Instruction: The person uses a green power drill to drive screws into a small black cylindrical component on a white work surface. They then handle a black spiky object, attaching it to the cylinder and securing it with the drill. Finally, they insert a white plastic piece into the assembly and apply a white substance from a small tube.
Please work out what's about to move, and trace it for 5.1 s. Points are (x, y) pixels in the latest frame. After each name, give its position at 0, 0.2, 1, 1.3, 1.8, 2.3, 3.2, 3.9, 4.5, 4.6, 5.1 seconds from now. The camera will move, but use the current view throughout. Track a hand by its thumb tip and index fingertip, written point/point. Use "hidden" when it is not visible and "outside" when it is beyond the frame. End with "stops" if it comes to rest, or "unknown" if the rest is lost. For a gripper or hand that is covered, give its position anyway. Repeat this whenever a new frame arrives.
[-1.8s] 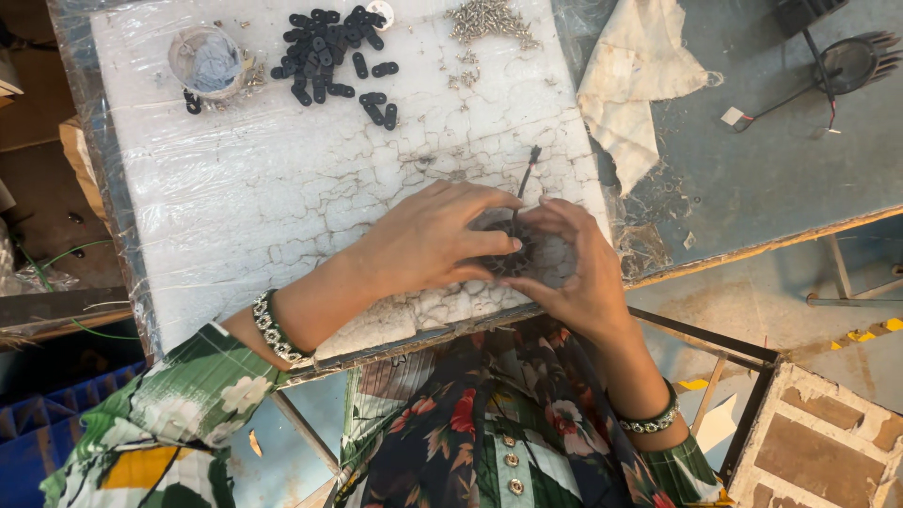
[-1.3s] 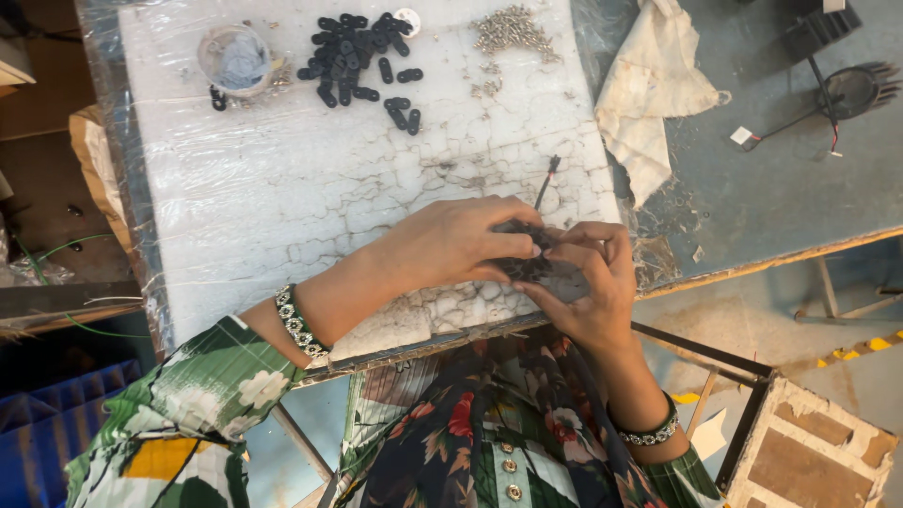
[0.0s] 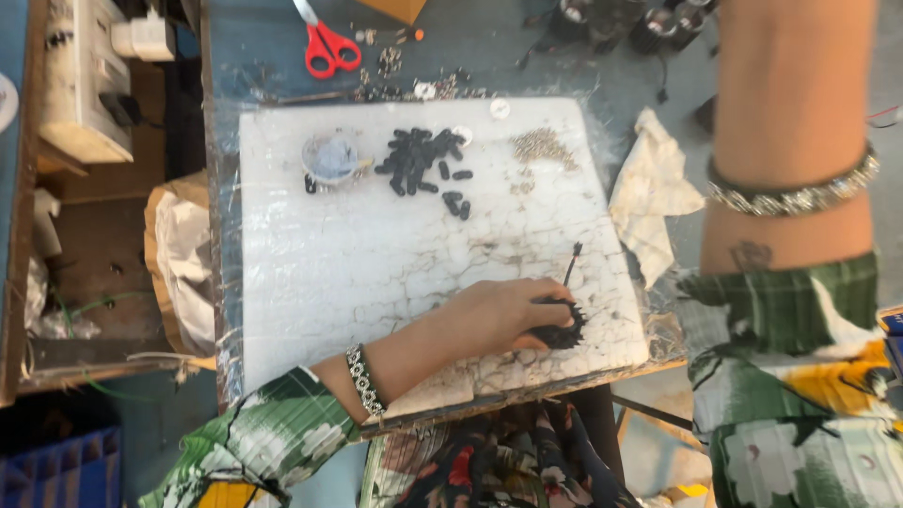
green power drill: hidden hidden (764, 144) (705, 130) (672, 125) (689, 143) (739, 236) (743, 332) (726, 323) stops
right hand: (767, 86)/(684, 74) (810, 106)/(704, 82) (884, 177)/(765, 121) (826, 175)/(687, 111) (783, 167)/(661, 99) (821, 183)/(696, 105) (817, 265)/(801, 199) (720, 343)/(787, 340) (749, 334)/(773, 326) (730, 338)/(769, 326) (708, 342)/(769, 329)

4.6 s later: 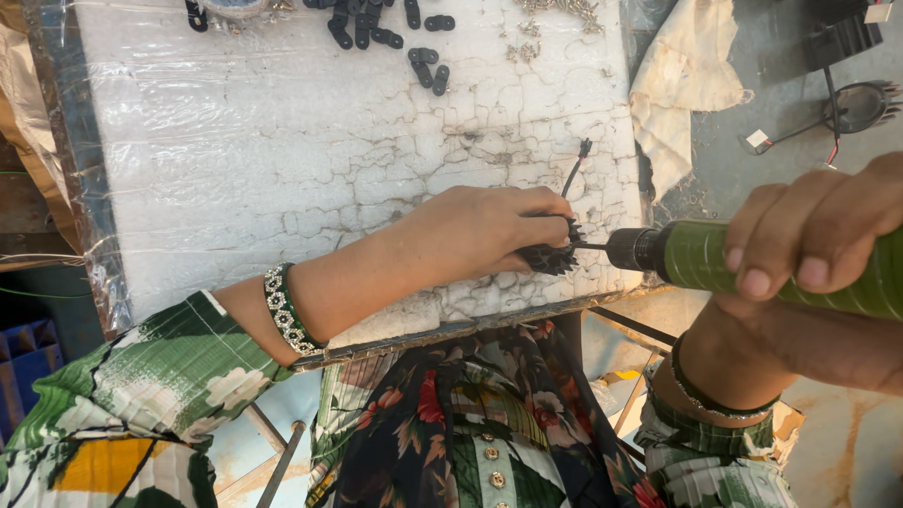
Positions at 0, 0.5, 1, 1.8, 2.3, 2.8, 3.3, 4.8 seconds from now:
green power drill: (762, 261) (763, 263) (763, 265) (768, 276) (763, 283) (753, 299) (761, 307) (762, 284)
left hand: (529, 274)/(557, 242) (531, 274)/(556, 242) (531, 276)/(557, 242) (546, 281)/(553, 242) (553, 252)/(546, 243) (552, 251)/(546, 244) (554, 251)/(553, 241) (559, 260)/(564, 235)
right hand: (769, 280)/(822, 268) (732, 281)/(818, 270) (744, 280)/(822, 269) (851, 305)/(848, 306) (867, 321)/(858, 325) outside/(837, 354) (881, 398)/(858, 377) (819, 353)/(863, 340)

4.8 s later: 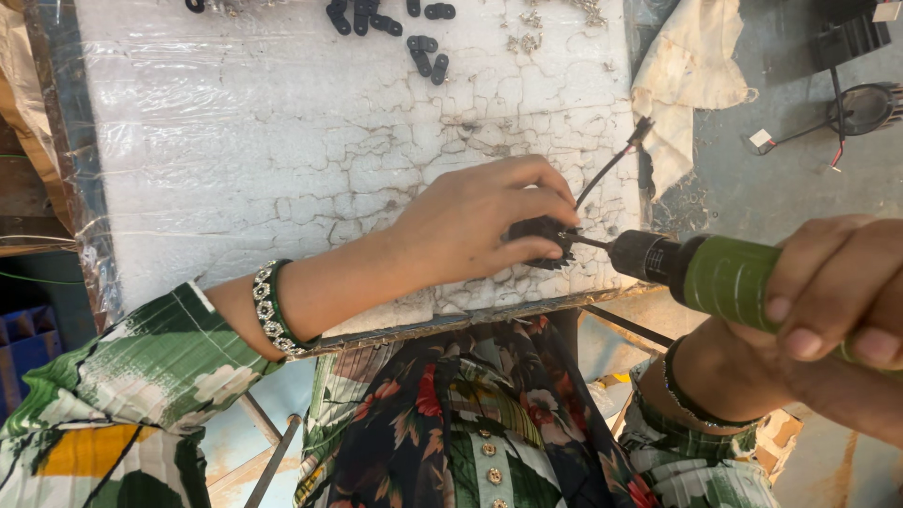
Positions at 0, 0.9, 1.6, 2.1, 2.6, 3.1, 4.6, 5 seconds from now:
green power drill: (762, 286) (764, 304) (745, 278) (757, 250) (792, 265) (845, 284) outside outside
left hand: (554, 255)/(561, 229) (546, 250)/(540, 239) (552, 249)/(545, 239) (555, 247)/(547, 238) (535, 158)/(527, 160) (516, 107)/(514, 88) (606, 180)/(599, 175) (602, 176)/(602, 166)
right hand: (817, 359)/(863, 347) (882, 412)/(868, 373) (780, 324)/(822, 316) outside/(860, 178) (889, 330)/outside outside outside outside

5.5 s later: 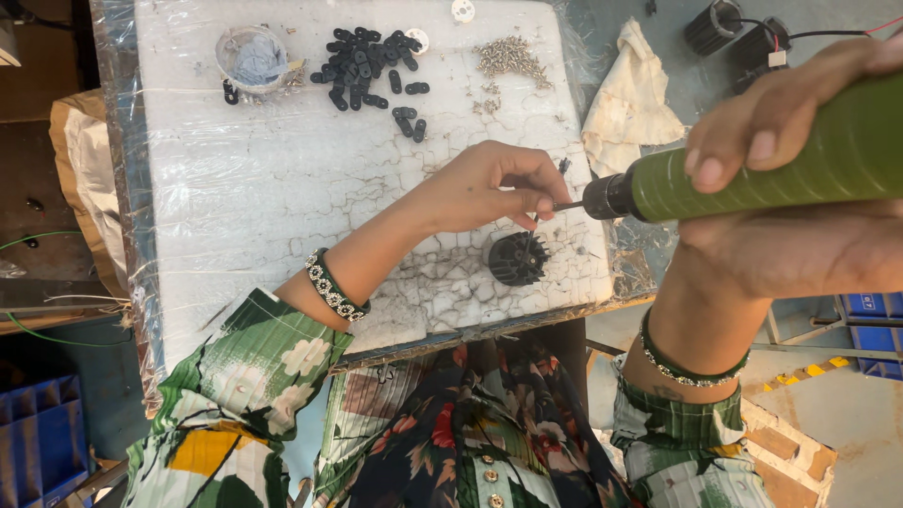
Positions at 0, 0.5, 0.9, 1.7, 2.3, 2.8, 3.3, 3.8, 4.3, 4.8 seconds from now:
green power drill: (762, 162) (760, 168) (756, 169) (714, 236) (675, 188) (716, 215) (708, 230) (698, 240) (705, 234) (687, 229)
left hand: (553, 206)/(563, 199) (552, 203)/(558, 199) (554, 208)/(558, 210) (492, 307)/(537, 238) (498, 298)/(554, 229) (501, 296)/(530, 239) (501, 294)/(532, 235) stops
right hand: outside/(848, 83) outside/(819, 148) outside/(812, 156) (900, 332)/(751, 180) (856, 226)/(635, 173) outside/(743, 141) (901, 307)/(723, 185) (859, 319)/(734, 187) (858, 301)/(692, 207) (841, 294)/(680, 200)

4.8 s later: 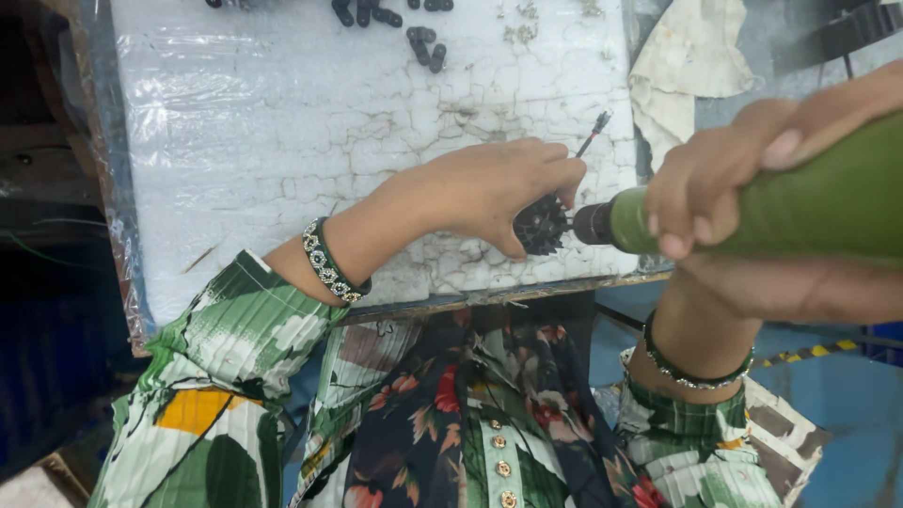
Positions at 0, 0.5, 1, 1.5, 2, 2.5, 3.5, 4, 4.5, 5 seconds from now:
black finned cylindrical housing with wire: (540, 224) (532, 237) (526, 232) (563, 222) (697, 52) outside outside stops
green power drill: (755, 209) (681, 259) (722, 204) hidden hidden hidden hidden hidden hidden hidden
off-white cloth rag: (683, 65) (683, 65) (683, 65) (683, 65) (683, 65) (683, 65) (635, 247) (615, 275) (679, 156) (728, 65)
black finned cylindrical housing with wire: (858, 112) (858, 112) (858, 112) (858, 112) (858, 112) (858, 112) (858, 112) (858, 112) (858, 112) (831, 90)
left hand: (517, 263)/(563, 202) (507, 263)/(554, 200) (510, 264)/(548, 205) (537, 263)/(594, 193) (532, 208)/(564, 120) (526, 210)/(557, 144) (661, 311)/(663, 256) (607, 284)/(621, 244) (592, 305)/(609, 268) (473, 268)/(480, 245)
right hand: outside/(753, 173) (799, 287)/(749, 299) (868, 219)/(824, 194) (795, 183)/(770, 109) (660, 82)/(732, 18) outside (686, 195)/(654, 189) (683, 243)/(642, 230) (739, 119)/(723, 88) (811, 143)/(850, 71)

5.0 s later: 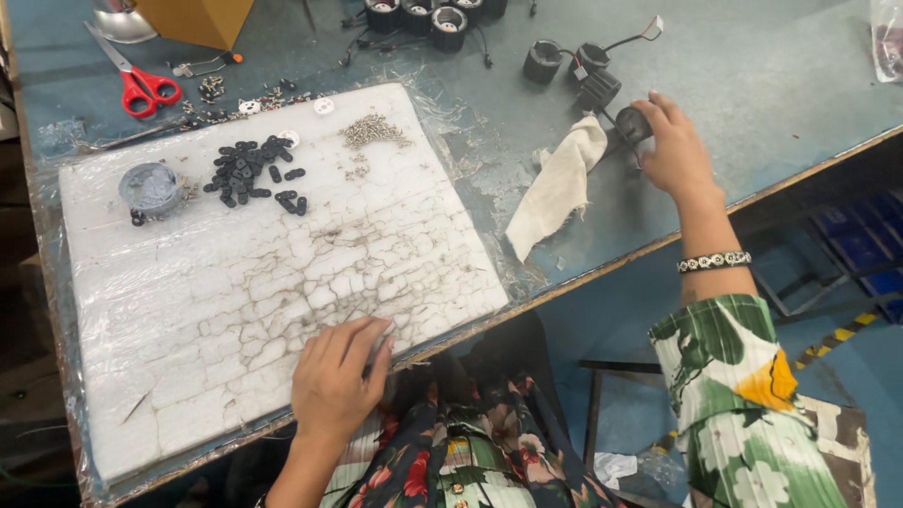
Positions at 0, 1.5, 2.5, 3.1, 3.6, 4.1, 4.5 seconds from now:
black finned cylindrical housing with wire: (634, 124) (603, 236) (424, 286) (408, 293) (419, 285) (420, 257) (403, 246)
left hand: (385, 343)/(381, 322) (474, 171)/(465, 138) (415, 320)/(423, 257) (407, 308)/(421, 248) (420, 319)/(425, 253) (416, 288)/(404, 236) (402, 277)/(391, 225)
right hand: (648, 161)/(637, 109) (609, 242)/(619, 212) (409, 316)/(449, 260) (436, 289)/(438, 258) (446, 264)/(440, 257) (447, 299)/(448, 287) (447, 311)/(447, 303)

